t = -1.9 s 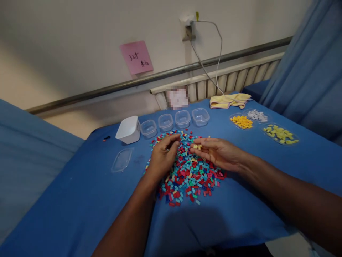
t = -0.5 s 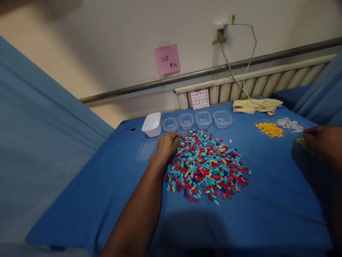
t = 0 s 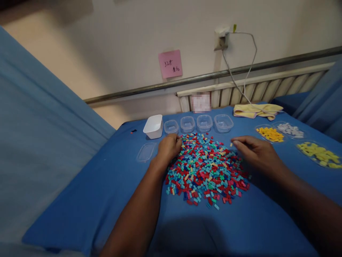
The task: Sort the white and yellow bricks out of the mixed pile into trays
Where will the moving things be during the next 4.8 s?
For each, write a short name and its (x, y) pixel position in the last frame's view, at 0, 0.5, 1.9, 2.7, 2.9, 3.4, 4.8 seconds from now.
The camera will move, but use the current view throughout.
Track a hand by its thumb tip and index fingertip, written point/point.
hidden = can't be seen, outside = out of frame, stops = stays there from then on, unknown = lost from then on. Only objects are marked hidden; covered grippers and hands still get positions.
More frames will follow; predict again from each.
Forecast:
handful of pale yellow bricks: hidden (210, 155) (218, 143) (218, 147) (220, 146) (219, 147) (221, 145)
left hand: (181, 141)/(181, 143) (206, 147)/(208, 149) (182, 148)/(182, 151) (188, 150)/(191, 150) (187, 150)/(191, 150) (186, 153)/(189, 154) (177, 141)/(180, 137)
right hand: (235, 142)/(231, 142) (221, 144)/(214, 150) (217, 143)/(216, 140) (218, 137)/(215, 137) (220, 135)/(217, 136) (217, 136)/(215, 138) (221, 133)/(218, 134)

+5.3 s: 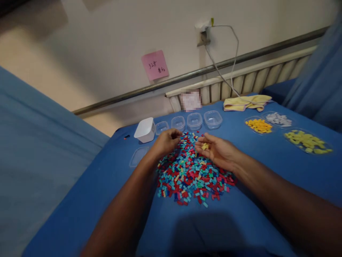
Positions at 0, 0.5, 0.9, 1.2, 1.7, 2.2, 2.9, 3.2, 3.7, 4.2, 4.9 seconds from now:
handful of pale yellow bricks: (205, 146) (206, 151) (213, 147) (218, 144) (206, 156) (209, 153) (209, 154) (208, 154) (208, 154) (207, 153) (211, 150)
left hand: (180, 141)/(183, 137) (167, 148)/(170, 145) (162, 168)/(163, 169) (161, 167)/(163, 166) (181, 147)/(184, 146) (164, 162)/(167, 163) (168, 160)/(170, 161) (169, 160)/(173, 160) (176, 158)/(177, 160) (170, 154)/(172, 154) (205, 143)/(210, 143)
right hand: (205, 135)/(202, 137) (207, 136)/(202, 139) (224, 122)/(227, 131) (211, 131)/(214, 138) (198, 142)/(197, 150) (200, 140)/(201, 148) (197, 141)/(200, 150) (195, 141)/(199, 151) (196, 141)/(199, 151) (198, 141)/(199, 149) (207, 135)/(203, 138)

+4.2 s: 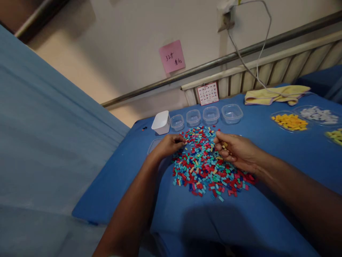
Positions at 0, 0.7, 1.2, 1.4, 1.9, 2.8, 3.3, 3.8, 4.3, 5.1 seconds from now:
handful of pale yellow bricks: (224, 146) (228, 143) (253, 126) (253, 126) (252, 125) (244, 130) (247, 130) (249, 129) (246, 130) (246, 129)
pile of mixed colored bricks: (208, 163) (208, 163) (208, 163) (208, 163) (208, 163) (215, 162) (211, 160) (213, 160) (218, 162) (218, 162)
left hand: (184, 145)/(186, 145) (222, 135)/(228, 135) (199, 136)/(200, 137) (199, 136)/(200, 137) (210, 129)/(211, 128) (236, 154)/(233, 136) (196, 146)/(192, 137) (246, 174)/(234, 150) (203, 144)/(207, 145) (205, 139)/(205, 141)
right hand: (215, 133)/(215, 141) (224, 127)/(220, 130) (249, 111)/(253, 121) (249, 110)/(253, 120) (247, 109)/(251, 118) (240, 117)/(240, 121) (241, 115)/(245, 122) (243, 116)/(246, 123) (240, 116)/(242, 124) (240, 115)/(242, 123)

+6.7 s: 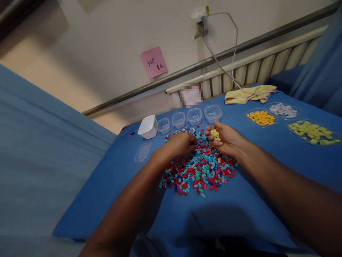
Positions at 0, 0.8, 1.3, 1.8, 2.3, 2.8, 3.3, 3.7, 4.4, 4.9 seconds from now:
handful of pale yellow bricks: (215, 135) (216, 133) (210, 134) (216, 134) (233, 129) (234, 129) (234, 129) (231, 131) (227, 131) (227, 131)
pile of mixed colored bricks: (198, 164) (198, 164) (198, 164) (190, 159) (196, 161) (198, 160) (194, 161) (194, 163) (197, 162) (190, 163)
left hand: (194, 145)/(196, 147) (196, 148)/(196, 148) (202, 133)/(201, 132) (219, 171)/(218, 152) (195, 160)/(191, 145) (184, 142)/(179, 135) (231, 159)/(219, 141) (199, 162)/(198, 150) (179, 156)/(182, 148) (179, 134)/(182, 133)
right hand: (213, 122)/(209, 126) (217, 121)/(211, 123) (210, 122)/(206, 124) (214, 122)/(211, 124) (226, 112)/(232, 121) (228, 113)/(232, 121) (228, 113)/(231, 122) (224, 115)/(228, 124) (220, 115)/(224, 124) (220, 117)/(223, 124)

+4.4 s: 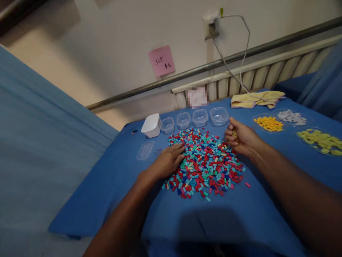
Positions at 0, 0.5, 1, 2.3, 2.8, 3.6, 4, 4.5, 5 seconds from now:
handful of pale yellow bricks: (235, 134) (235, 135) (231, 132) (214, 144) (223, 139) (216, 147) (217, 144) (299, 129) (303, 130)
left hand: (184, 156)/(186, 149) (183, 134)/(186, 133) (188, 135)/(191, 135) (198, 144)/(203, 141) (215, 168)/(213, 169) (209, 143)/(208, 145) (211, 144)/(216, 137) (213, 152)/(216, 150) (208, 151)/(211, 147)
right hand: (228, 118)/(232, 127) (228, 119)/(231, 127) (230, 119)/(228, 124) (210, 130)/(206, 134) (216, 124)/(217, 132) (207, 128)/(210, 141) (206, 124)/(208, 139) (301, 119)/(303, 124) (308, 120)/(308, 126)

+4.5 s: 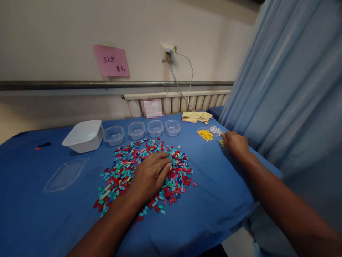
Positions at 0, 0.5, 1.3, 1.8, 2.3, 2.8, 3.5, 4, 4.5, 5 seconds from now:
clear plastic lid: (66, 175) (66, 175) (66, 175) (66, 175) (66, 175) (66, 175) (66, 175) (71, 175) (137, 159) (197, 146)
pile of mixed colored bricks: (144, 175) (144, 175) (144, 175) (151, 175) (148, 182) (142, 186) (149, 185) stops
left hand: (170, 166)/(173, 163) (165, 165)/(168, 161) (160, 163)/(161, 158) (149, 208)/(145, 175) (148, 179)/(141, 162) (125, 172)/(127, 162) (100, 165)/(109, 162) (72, 179)/(75, 172) (146, 185)/(140, 158) (146, 189)/(149, 170)
right hand: (222, 135)/(224, 139) (225, 136)/(226, 140) (234, 139)/(232, 139) (186, 184)/(181, 160) (155, 188)/(152, 165) (142, 187)/(143, 165) (175, 142)/(174, 135) (173, 147)/(170, 145) (134, 173)/(131, 178) (198, 140)/(199, 135)

